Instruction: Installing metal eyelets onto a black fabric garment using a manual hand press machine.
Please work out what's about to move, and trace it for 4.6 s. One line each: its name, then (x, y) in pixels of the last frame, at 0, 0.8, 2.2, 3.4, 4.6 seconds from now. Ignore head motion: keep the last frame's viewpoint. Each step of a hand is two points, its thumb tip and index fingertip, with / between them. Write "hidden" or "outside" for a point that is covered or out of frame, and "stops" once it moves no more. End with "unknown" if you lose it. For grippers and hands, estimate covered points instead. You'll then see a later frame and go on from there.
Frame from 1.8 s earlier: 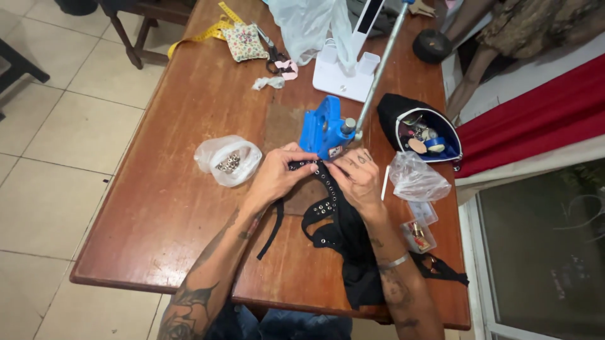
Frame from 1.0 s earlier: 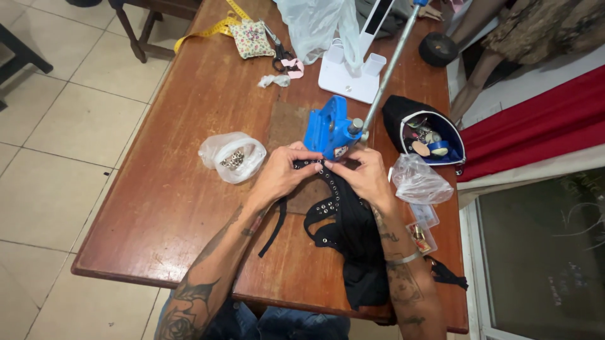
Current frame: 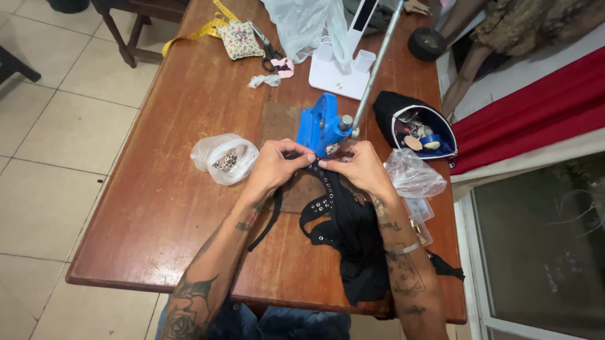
right hand: (316, 164)/(325, 163) (315, 164)/(320, 157) (339, 158)/(342, 143) (287, 202)/(288, 189) (321, 161)/(327, 156)

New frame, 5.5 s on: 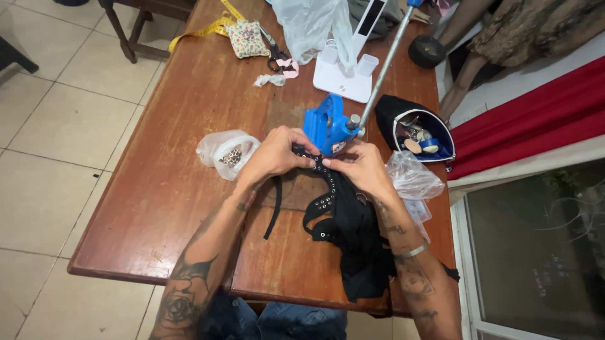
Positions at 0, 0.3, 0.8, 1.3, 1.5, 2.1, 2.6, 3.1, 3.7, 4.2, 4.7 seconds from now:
metal lever of the blue hand press: (388, 60) (388, 60) (388, 60) (388, 60) (388, 60) (388, 60) (388, 60) (388, 60) (388, 60) (388, 60) (403, 84)
left hand: (314, 166)/(319, 153) (314, 165)/(318, 153) (318, 160)/(321, 150) (320, 160)/(318, 153) (320, 158)/(319, 151) (320, 158)/(318, 150) (318, 164)/(318, 151) (318, 166)/(319, 153) (316, 166)/(320, 153) (316, 157)/(317, 136) (534, 4)/(511, 28)
right hand: (322, 163)/(329, 155) (321, 162)/(328, 156) (318, 162)/(325, 155) (316, 164)/(323, 150) (317, 163)/(324, 150) (351, 155)/(356, 131) (343, 173)/(346, 162) (321, 159)/(325, 158) (319, 162)/(330, 157) (318, 160)/(330, 154) (321, 162)/(325, 156)

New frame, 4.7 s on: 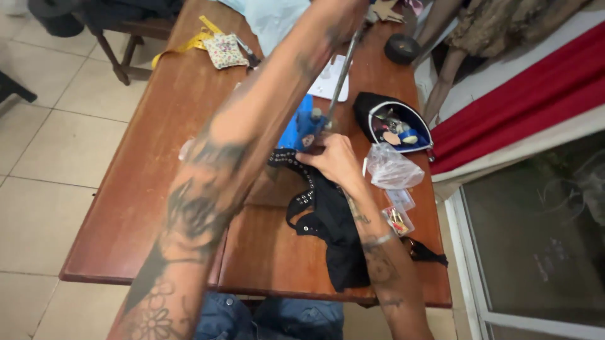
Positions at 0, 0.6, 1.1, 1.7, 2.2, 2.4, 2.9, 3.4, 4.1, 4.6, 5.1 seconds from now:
black fabric garment with eyelets: (333, 215) (338, 213) (334, 217) (330, 212) (339, 229) (344, 225) (327, 222) (328, 217) (330, 215) (329, 214) (325, 221)
metal lever of the blue hand press: (345, 68) (326, 180) (354, 75) (343, 62) stops
small metal eyelet: hidden hidden hidden hidden hidden hidden hidden hidden hidden (205, 157) (302, 154)
left hand: outside/(419, 7) (351, 278)/(333, 270) outside/(429, 4) (285, 142)/(284, 132) (270, 178)/(268, 185) (273, 197)/(275, 207) (277, 197)/(275, 202) (268, 195)/(257, 200) (265, 203)/(253, 219) (265, 203)/(256, 214) (267, 195)/(268, 192)
right hand: (299, 156)/(303, 151) (302, 158)/(308, 148) (310, 154)/(313, 147) (308, 149)/(310, 150) (321, 204)/(324, 201) (371, 195)/(366, 202) (324, 178)/(324, 180) (228, 168)/(217, 164) (217, 167)/(217, 165) (213, 160)/(212, 156) (300, 160)/(308, 153)

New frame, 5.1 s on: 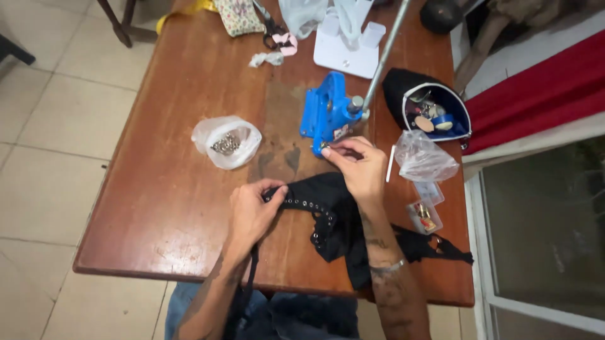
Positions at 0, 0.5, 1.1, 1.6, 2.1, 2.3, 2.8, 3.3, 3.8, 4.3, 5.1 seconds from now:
left hand: (283, 189)/(285, 185) (286, 188)/(288, 184) (316, 176)/(313, 175) (316, 153)/(313, 158) (316, 138)/(308, 151) (315, 137)/(308, 149) (316, 144)/(324, 138) (327, 150)/(325, 142) (326, 149)/(323, 142) (326, 149)/(323, 141) (327, 155)/(325, 139)
right hand: (322, 152)/(331, 146) (321, 168)/(332, 160) (324, 174)/(318, 178) (330, 153)/(325, 160) (324, 134)/(320, 139) (324, 136)/(321, 143) (329, 142)/(330, 145) (372, 136)/(375, 130) (365, 133)/(368, 134) (334, 144)/(335, 141) (325, 146)/(330, 142)

